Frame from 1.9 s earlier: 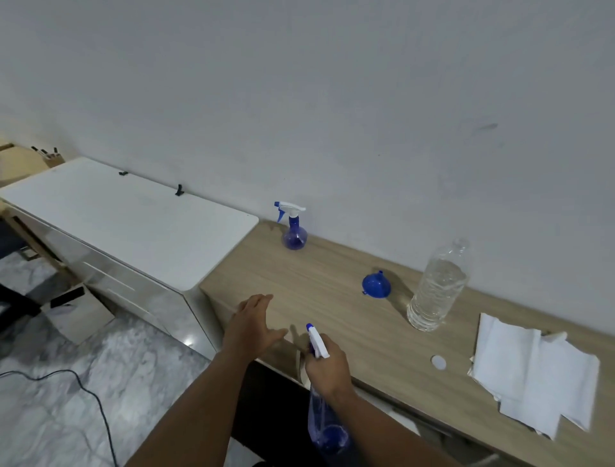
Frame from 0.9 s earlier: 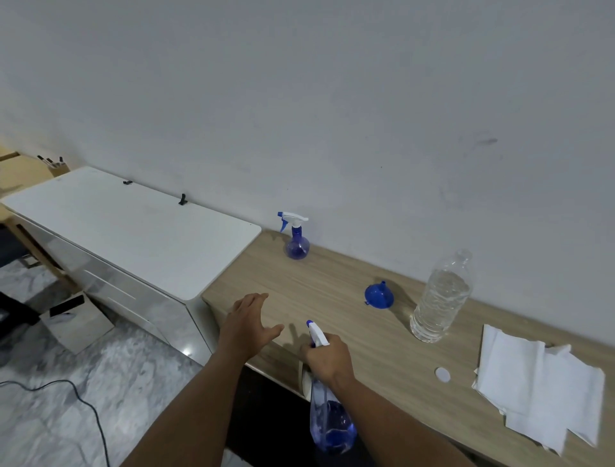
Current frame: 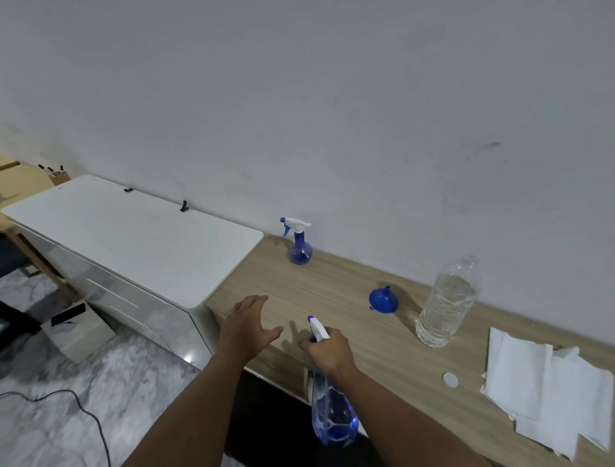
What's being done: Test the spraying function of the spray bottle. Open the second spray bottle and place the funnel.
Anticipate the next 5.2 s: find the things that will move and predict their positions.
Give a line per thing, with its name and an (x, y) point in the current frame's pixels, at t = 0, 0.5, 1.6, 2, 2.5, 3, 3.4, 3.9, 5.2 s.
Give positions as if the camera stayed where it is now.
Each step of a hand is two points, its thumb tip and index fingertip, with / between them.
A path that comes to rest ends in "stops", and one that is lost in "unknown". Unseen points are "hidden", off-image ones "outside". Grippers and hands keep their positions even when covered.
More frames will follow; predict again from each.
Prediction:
tall blue spray bottle: (332, 403) (328, 390) (338, 249) stops
round blue spray bottle: (300, 250) (300, 250) (300, 250) (300, 250) (298, 249) (304, 268) (373, 323) (380, 347) (371, 341)
white and blue spray head with tube: (295, 224) (295, 224) (295, 224) (295, 224) (297, 227) (304, 244) (382, 297) (390, 321) (381, 308)
left hand: (283, 328)/(265, 296) (276, 314)/(262, 285) (336, 261)/(332, 243) (312, 262)/(308, 258) (293, 252)/(293, 245) (301, 268)/(308, 263) (371, 326)/(381, 318) (372, 344)/(376, 342) (366, 350)/(366, 340)
right hand: (305, 345)/(313, 349) (297, 334)/(305, 332) (331, 236)/(338, 231) (334, 244)/(347, 240) (297, 242)/(305, 234) (303, 260)/(306, 255) (374, 310)/(385, 303) (379, 330)/(391, 327) (373, 318)/(376, 314)

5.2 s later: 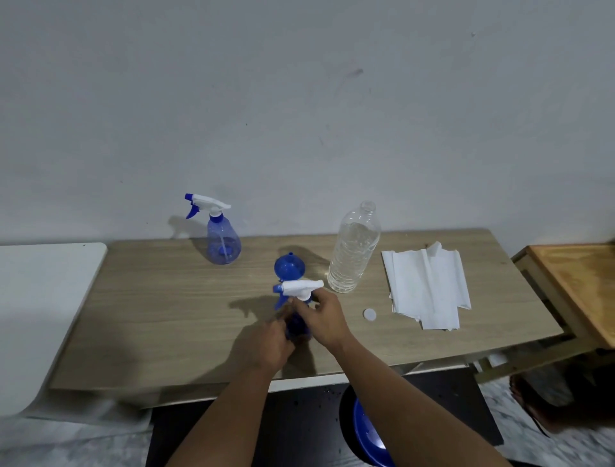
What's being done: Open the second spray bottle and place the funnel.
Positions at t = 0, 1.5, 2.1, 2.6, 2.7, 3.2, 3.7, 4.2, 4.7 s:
white and blue spray head with tube: (299, 289) (321, 305) stops
blue funnel: (289, 267) (285, 269) (280, 272) (284, 265) (286, 266) (296, 294) (294, 288) stops
left hand: (295, 334)/(291, 323) (296, 340)/(289, 308) (300, 337)/(291, 307) (300, 331)/(294, 315) (303, 334)/(296, 316) (300, 336)/(293, 325) (297, 325)/(295, 317) (301, 339)/(287, 307) (311, 317)/(273, 264)
right hand: (293, 301)/(294, 294) (287, 255)/(290, 249) (274, 280)/(286, 261) (272, 265)/(291, 248) (278, 276)/(295, 251) (291, 317)/(304, 275) (285, 314)/(302, 271) (323, 282)/(324, 272) (339, 272)/(382, 246)

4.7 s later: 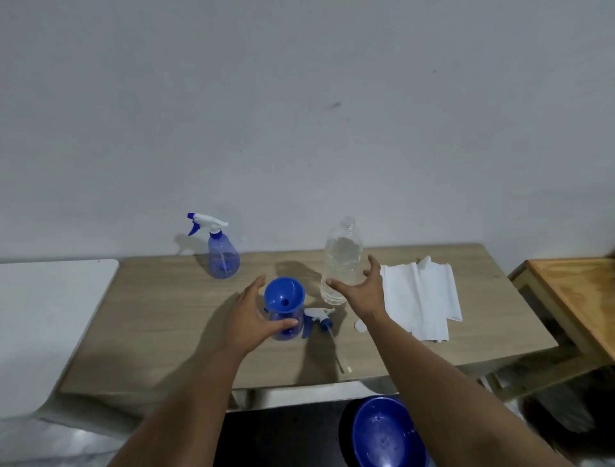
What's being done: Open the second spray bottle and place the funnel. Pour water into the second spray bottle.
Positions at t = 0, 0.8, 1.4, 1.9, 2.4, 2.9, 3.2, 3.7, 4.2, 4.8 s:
clear plastic water bottle: (342, 262) (346, 263) (341, 286) (346, 337) (353, 363) (355, 359) (357, 360) stops
left hand: (297, 323)/(264, 275) (300, 318)/(271, 274) (298, 322)/(271, 278) (298, 324)/(283, 288) stops
right hand: (325, 282)/(368, 259) (329, 253)/(356, 240) (319, 273)/(347, 239) (324, 321)/(334, 291) (320, 340)/(323, 314) (319, 335)/(319, 311) (317, 336)/(316, 313) (314, 330)/(314, 313) (314, 331)/(316, 316) (315, 332)/(317, 319)

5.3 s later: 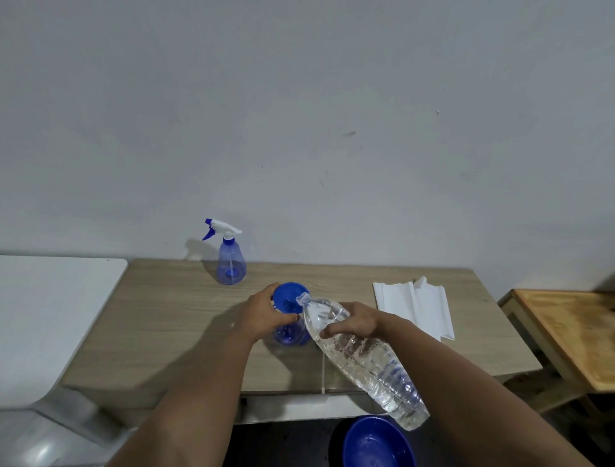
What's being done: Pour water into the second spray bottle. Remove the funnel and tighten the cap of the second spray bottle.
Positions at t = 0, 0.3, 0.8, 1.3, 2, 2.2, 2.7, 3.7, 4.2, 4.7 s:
blue funnel: (290, 298) (290, 298) (290, 299) (293, 300) (297, 293) (297, 291) (297, 291) (294, 296) (282, 290) (296, 276)
clear plastic water bottle: (364, 362) (365, 363) (366, 364) (361, 338) (360, 270) (354, 271) (349, 274) stops
left hand: (298, 322)/(287, 292) (297, 322)/(289, 291) (298, 322)/(290, 292) (300, 321)/(290, 292) (299, 318)/(289, 290) (299, 318)/(289, 289) (298, 317)/(286, 286) (300, 322)/(278, 281) (286, 343)/(283, 318) (295, 322)/(291, 315)
right hand: (322, 335)/(323, 323) (322, 335)/(324, 324) (323, 336)/(325, 326) (338, 315)/(346, 295) (345, 260)/(369, 243) (340, 262)/(363, 245) (332, 271)/(359, 246) (332, 313)/(332, 319) (275, 321)/(285, 287) (284, 293)/(299, 271)

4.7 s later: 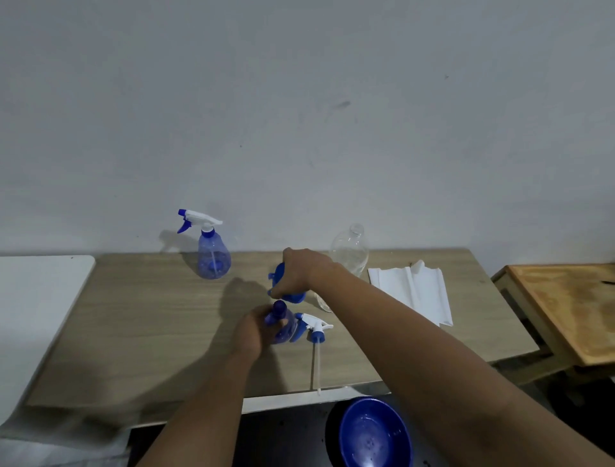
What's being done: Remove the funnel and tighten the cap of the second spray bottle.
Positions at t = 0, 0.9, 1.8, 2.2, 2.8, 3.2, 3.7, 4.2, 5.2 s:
round blue spray bottle: (281, 324) (271, 326) (273, 328) (272, 332) (273, 333) stops
white and blue spray head with tube: (314, 324) hidden (307, 325) (298, 271) (272, 274) (268, 307) (270, 310) (269, 308) (276, 306)
blue funnel: (285, 282) (283, 288) (283, 294) stops
left hand: (286, 321)/(282, 314) (276, 327)/(275, 317) (278, 336)/(276, 319) (277, 338)/(274, 329) (280, 338)/(274, 327) (268, 345)/(268, 345) (271, 342)/(269, 341) (273, 340)/(273, 322) (277, 337)/(278, 329)
right hand: (273, 295)/(289, 267) (275, 301)/(292, 286) (309, 335)/(324, 339) (302, 291)/(302, 295) (272, 291)/(274, 285) (272, 326)/(271, 312) (269, 328)/(276, 312) (266, 327)/(280, 308) (267, 324)/(277, 316)

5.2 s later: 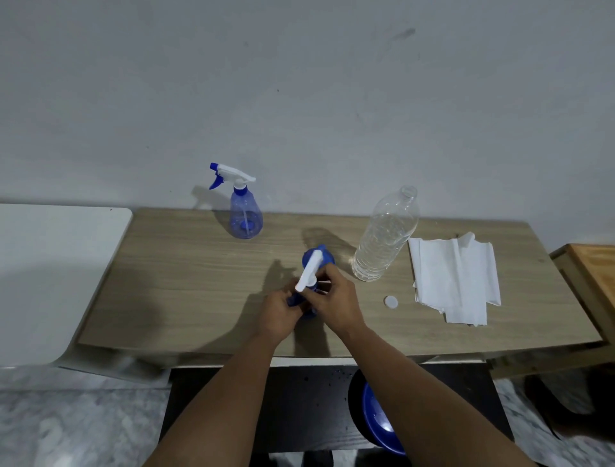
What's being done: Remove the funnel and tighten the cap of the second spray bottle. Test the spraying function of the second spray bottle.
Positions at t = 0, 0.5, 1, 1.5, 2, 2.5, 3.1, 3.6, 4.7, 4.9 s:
round blue spray bottle: (303, 302) (302, 302) (303, 303) (303, 300) (303, 302) (301, 302) (302, 303) (296, 324) (315, 412) (321, 407)
white and blue spray head with tube: (309, 272) (311, 270) (311, 272) (305, 266) (311, 273) (311, 274) (311, 274) (313, 291) (271, 344) (273, 343)
left hand: (309, 303)/(311, 295) (307, 305)/(309, 297) (309, 305)/(308, 295) (309, 303)/(311, 292) (308, 304)/(310, 290) (305, 306)/(310, 288) (306, 304)/(305, 292) (303, 331)/(301, 315) (215, 364)/(189, 340) (220, 361)/(187, 336)
right hand: (300, 290)/(311, 282) (299, 291)/(311, 276) (300, 292)/(315, 282) (304, 289)/(304, 277) (305, 293)/(310, 281) (303, 293)/(306, 279) (301, 291)/(308, 288) (298, 292)/(306, 271) (269, 361)/(278, 371) (273, 365)/(275, 372)

